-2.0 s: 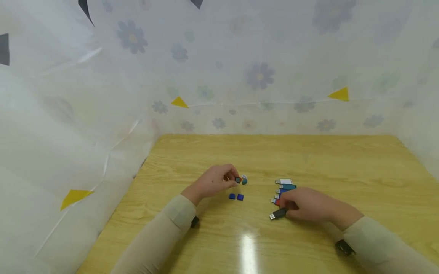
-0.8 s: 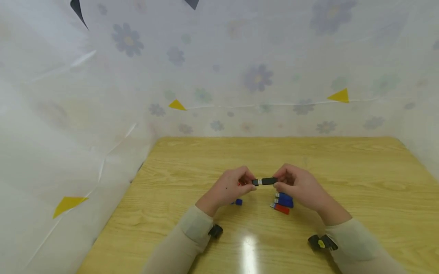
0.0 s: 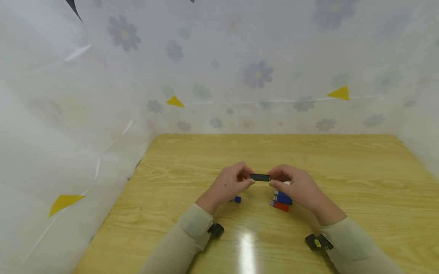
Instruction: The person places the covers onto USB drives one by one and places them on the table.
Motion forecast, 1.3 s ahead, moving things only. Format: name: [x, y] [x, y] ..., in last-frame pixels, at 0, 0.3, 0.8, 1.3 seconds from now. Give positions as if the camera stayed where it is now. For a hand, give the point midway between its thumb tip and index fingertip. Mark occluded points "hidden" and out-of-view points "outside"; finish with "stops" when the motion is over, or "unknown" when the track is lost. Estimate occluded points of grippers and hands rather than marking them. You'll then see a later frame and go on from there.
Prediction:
black USB drive: [262, 177] [265, 179] [269, 172] [266, 163]
black USB cap: [252, 177] [255, 178] [261, 172] [260, 163]
left hand: [257, 179] [258, 180] [251, 171] [242, 166]
right hand: [271, 180] [272, 181] [278, 175] [274, 164]

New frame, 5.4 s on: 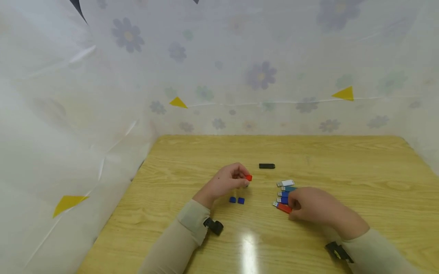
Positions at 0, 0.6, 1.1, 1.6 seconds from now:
red USB drive: [283, 208] [283, 211] [280, 204] [270, 183]
right hand: [293, 215] [294, 212] [290, 203] [280, 185]

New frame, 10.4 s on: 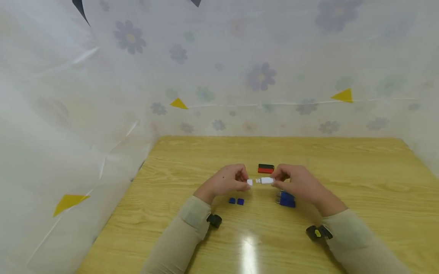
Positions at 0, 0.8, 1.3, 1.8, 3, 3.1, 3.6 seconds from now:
white USB drive: [266, 180] [262, 183] [262, 182] [261, 181] [264, 179] [266, 176] [272, 173]
white USB cap: [250, 182] [252, 183] [253, 182] [253, 180] [255, 179] [257, 177] [264, 173]
left hand: [251, 185] [253, 186] [255, 184] [255, 182] [255, 180] [254, 177] [247, 171]
right hand: [274, 182] [268, 185] [268, 184] [267, 182] [271, 182] [273, 179] [279, 175]

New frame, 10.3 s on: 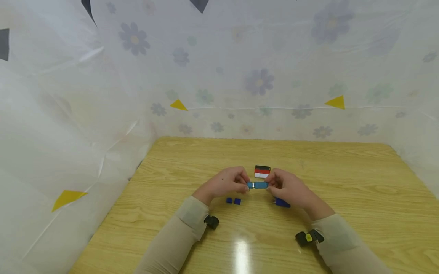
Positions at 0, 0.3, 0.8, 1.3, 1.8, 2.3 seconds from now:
teal USB drive: [260, 185] [261, 183] [260, 182] [259, 181] [260, 181] [268, 176]
teal USB cap: [250, 185] [251, 182] [250, 181] [249, 179] [251, 180] [260, 175]
left hand: [251, 186] [253, 184] [252, 182] [251, 180] [253, 181] [249, 176]
right hand: [268, 186] [267, 185] [266, 185] [266, 182] [268, 183] [276, 177]

